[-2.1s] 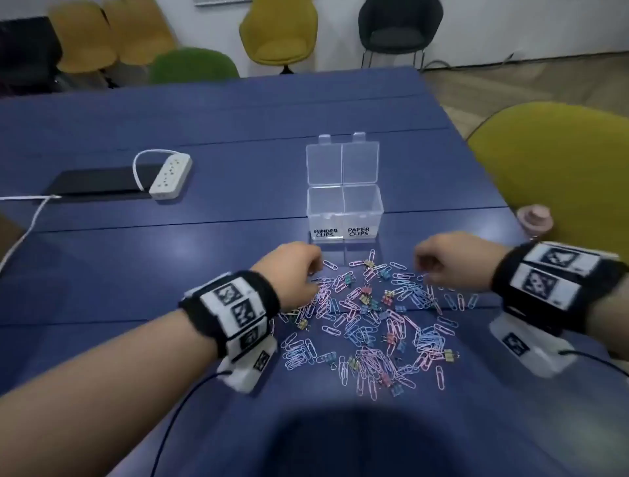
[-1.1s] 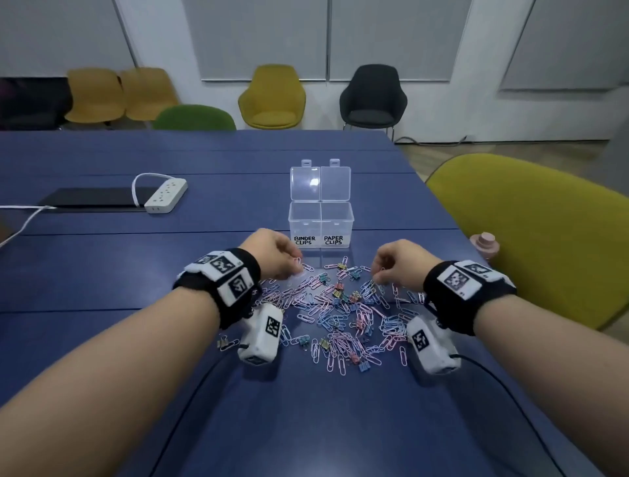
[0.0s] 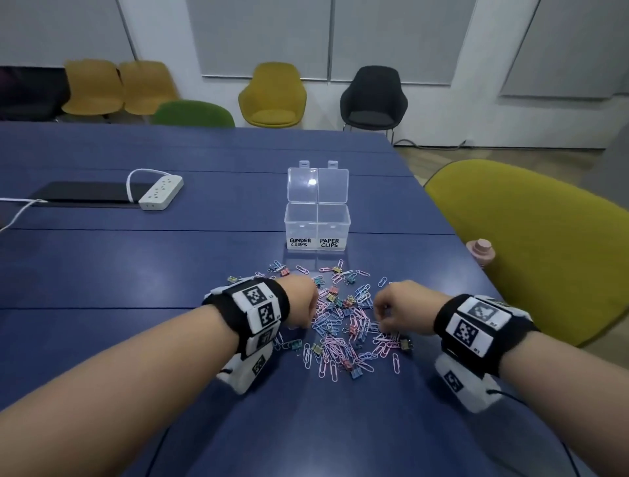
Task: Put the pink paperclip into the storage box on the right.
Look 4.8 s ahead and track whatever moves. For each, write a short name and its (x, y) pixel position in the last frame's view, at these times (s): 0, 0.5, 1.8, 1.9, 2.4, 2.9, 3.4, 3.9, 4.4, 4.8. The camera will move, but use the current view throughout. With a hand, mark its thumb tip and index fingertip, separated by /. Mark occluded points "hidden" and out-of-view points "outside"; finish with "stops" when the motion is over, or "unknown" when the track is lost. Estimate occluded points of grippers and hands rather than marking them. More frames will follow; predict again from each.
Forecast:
bunch of pink paperclips: hidden hidden hidden hidden (297, 287) (322, 197) hidden hidden hidden hidden
left hand: (309, 321)/(308, 317) (304, 282)/(302, 286) (310, 315)/(292, 323) (313, 296)/(303, 309) (309, 280)/(316, 283) (328, 169)/(338, 184) (317, 208)/(319, 212) (329, 264)/(342, 259) (317, 283)/(313, 278) (316, 273)/(314, 273)
right hand: (380, 325)/(381, 323) (381, 299)/(393, 299) (379, 316)/(384, 322) (383, 305)/(392, 310) (382, 288)/(381, 279) (370, 213)/(357, 210) (355, 195)/(345, 194) (363, 291)/(358, 271) (358, 293)/(356, 291) (365, 288)/(364, 289)

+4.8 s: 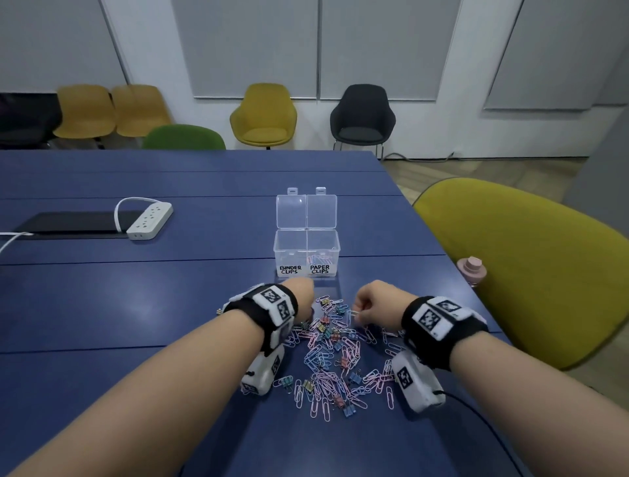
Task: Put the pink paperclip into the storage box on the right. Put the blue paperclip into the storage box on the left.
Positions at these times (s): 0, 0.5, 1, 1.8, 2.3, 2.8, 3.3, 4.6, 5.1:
left hand: (307, 303)/(305, 301) (295, 304)/(294, 303) (291, 336)/(293, 329) (277, 309)/(284, 307) (332, 378)/(332, 370) (322, 369)/(324, 371) (310, 338)/(310, 338) (305, 200)/(306, 206) (305, 299)/(309, 299)
right hand: (356, 317)/(356, 318) (387, 294)/(388, 299) (361, 338)/(370, 331) (367, 319)/(375, 321) (380, 306)/(389, 320) (370, 366)/(364, 367) (371, 344)/(375, 349) (323, 219)/(318, 221) (341, 243)/(333, 239)

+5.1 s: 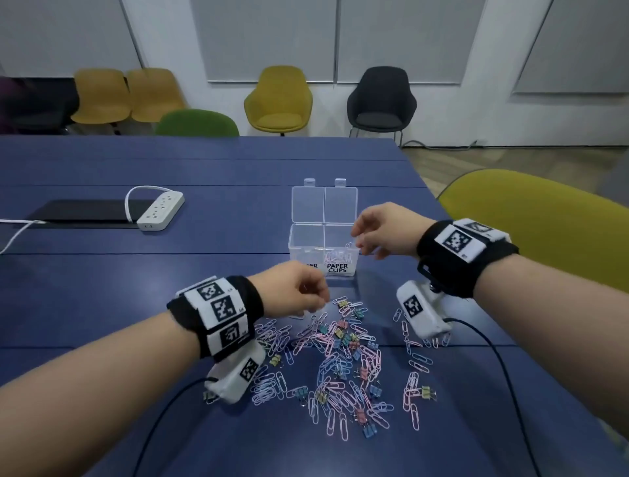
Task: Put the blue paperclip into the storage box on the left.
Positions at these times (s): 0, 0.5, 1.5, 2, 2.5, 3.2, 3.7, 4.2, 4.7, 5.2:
bunch of pink paperclips: hidden hidden hidden (404, 333) hidden hidden (385, 368) (399, 354) hidden hidden
left hand: (323, 302)/(327, 303) (326, 355)/(348, 361) (305, 337)/(316, 337) (326, 328)/(323, 332) (347, 407)/(355, 392) (340, 378)/(343, 376) (297, 330)/(302, 332) (336, 385)/(326, 383) (327, 396)/(332, 393) (320, 380)/(325, 393)
right hand: (363, 241)/(355, 237) (386, 356)/(359, 358) (387, 362)/(376, 369) (402, 328)/(408, 325) (390, 389)/(394, 395) (388, 395)/(386, 391) (383, 371)/(397, 380) (392, 351)/(380, 341) (369, 359)/(350, 369) (359, 384)/(350, 384)

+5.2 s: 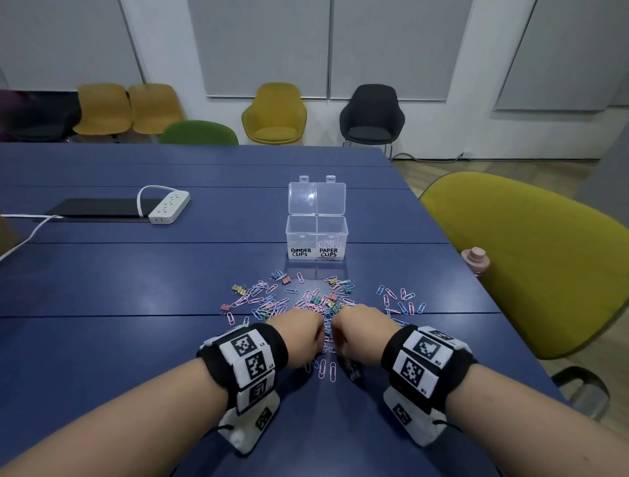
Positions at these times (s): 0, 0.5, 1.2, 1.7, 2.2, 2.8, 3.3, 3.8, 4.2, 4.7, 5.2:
teal binder clip: hidden hidden hidden hidden hidden hidden hidden (348, 277) (358, 260) (359, 269) (358, 279)
bunch of pink paperclips: hidden hidden (371, 258) (343, 182) hidden hidden hidden hidden hidden hidden hidden
bunch of pink paperclips: hidden hidden hidden hidden hidden hidden hidden (393, 282) (414, 280) hidden hidden
left hand: (313, 338)/(317, 346) (313, 310)/(311, 310) (316, 255)/(319, 258) (316, 184)/(327, 195) (325, 246)/(325, 250) (348, 279)/(340, 278) (346, 282)/(343, 280) (347, 269)/(351, 264) (352, 257)/(352, 249) (355, 267)/(354, 259) (344, 266)/(345, 259)
right hand: (346, 340)/(339, 342) (349, 315)/(356, 314) (374, 268)/(379, 257) (346, 196)/(338, 188) (366, 207)/(364, 205) (393, 296)/(408, 288) (384, 288)/(380, 286) (389, 277)/(390, 271) (413, 273)/(409, 268) (361, 262)/(368, 278) (359, 279)/(369, 280)

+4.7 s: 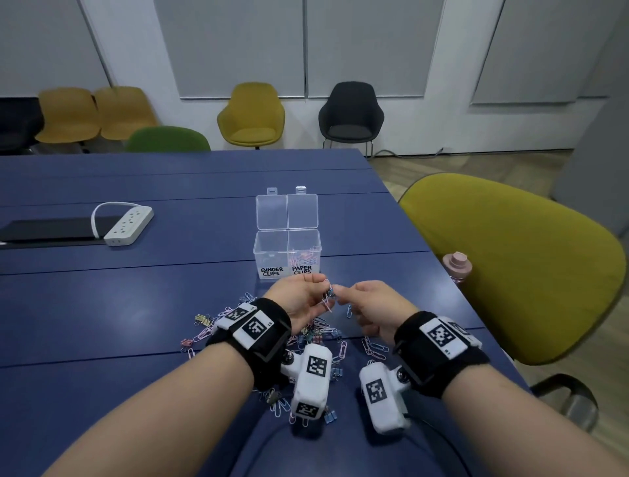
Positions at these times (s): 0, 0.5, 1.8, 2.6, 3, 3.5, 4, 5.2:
teal binder clip: (331, 292) (332, 303) hidden (350, 299) stops
bunch of pink paperclips: hidden hidden hidden (388, 306) hidden hidden hidden (328, 222)
left hand: (328, 289)/(326, 280) (316, 289)/(316, 281) (349, 323)/(340, 319) (295, 280)/(292, 279) (313, 295)/(304, 296) (324, 321)/(319, 318) (320, 304)/(318, 312) (293, 185)/(305, 210)
right hand: (334, 285)/(342, 302) (332, 302)/(343, 304) (385, 330)/(400, 321) (381, 301)/(387, 295) (377, 298)/(379, 306) (358, 336)/(361, 331) (358, 336)/(368, 336) (336, 219)/(324, 219)

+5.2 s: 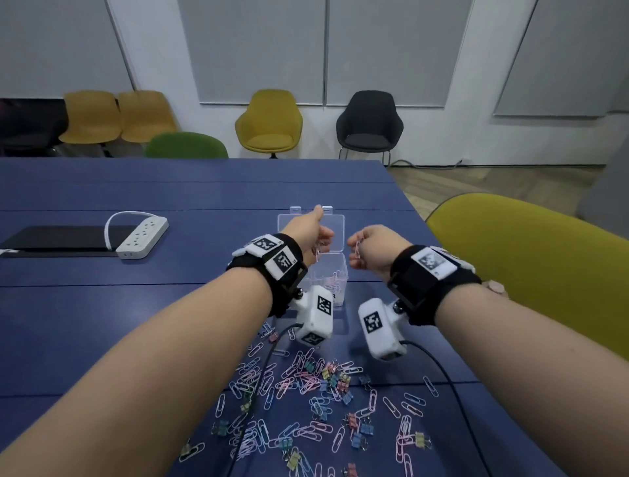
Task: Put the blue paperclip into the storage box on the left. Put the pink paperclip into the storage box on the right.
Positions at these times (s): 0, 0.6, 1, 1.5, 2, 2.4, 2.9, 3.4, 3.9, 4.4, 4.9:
yellow binder clip: (420, 440) (420, 440) (420, 440) (420, 440) (420, 440) (420, 440) (420, 440) (422, 408) (393, 349) stops
bunch of pink paperclips: hidden hidden hidden hidden (358, 337) (318, 325) hidden hidden hidden hidden (305, 391)
bunch of pink and blue paperclips: hidden hidden hidden hidden hidden (420, 381) hidden hidden hidden hidden (439, 408)
left hand: (320, 206)/(333, 235) (334, 289)/(335, 293) (355, 363)/(347, 351) (350, 361)/(339, 358) (358, 336)/(351, 350) (317, 315)/(331, 310) (371, 359)/(355, 378) (370, 362)/(356, 355) (376, 387)/(356, 378) (364, 370)/(360, 376) (318, 364)/(321, 373)
right hand: (366, 245)/(355, 245) (384, 279)/(375, 281) (418, 405)/(438, 386) (410, 391)/(404, 378) (410, 384)/(409, 385) (418, 377)/(418, 376) (419, 422)/(445, 426) (421, 406)/(433, 403) (418, 417)/(398, 411) (412, 423)/(408, 424) (427, 391)/(427, 397)

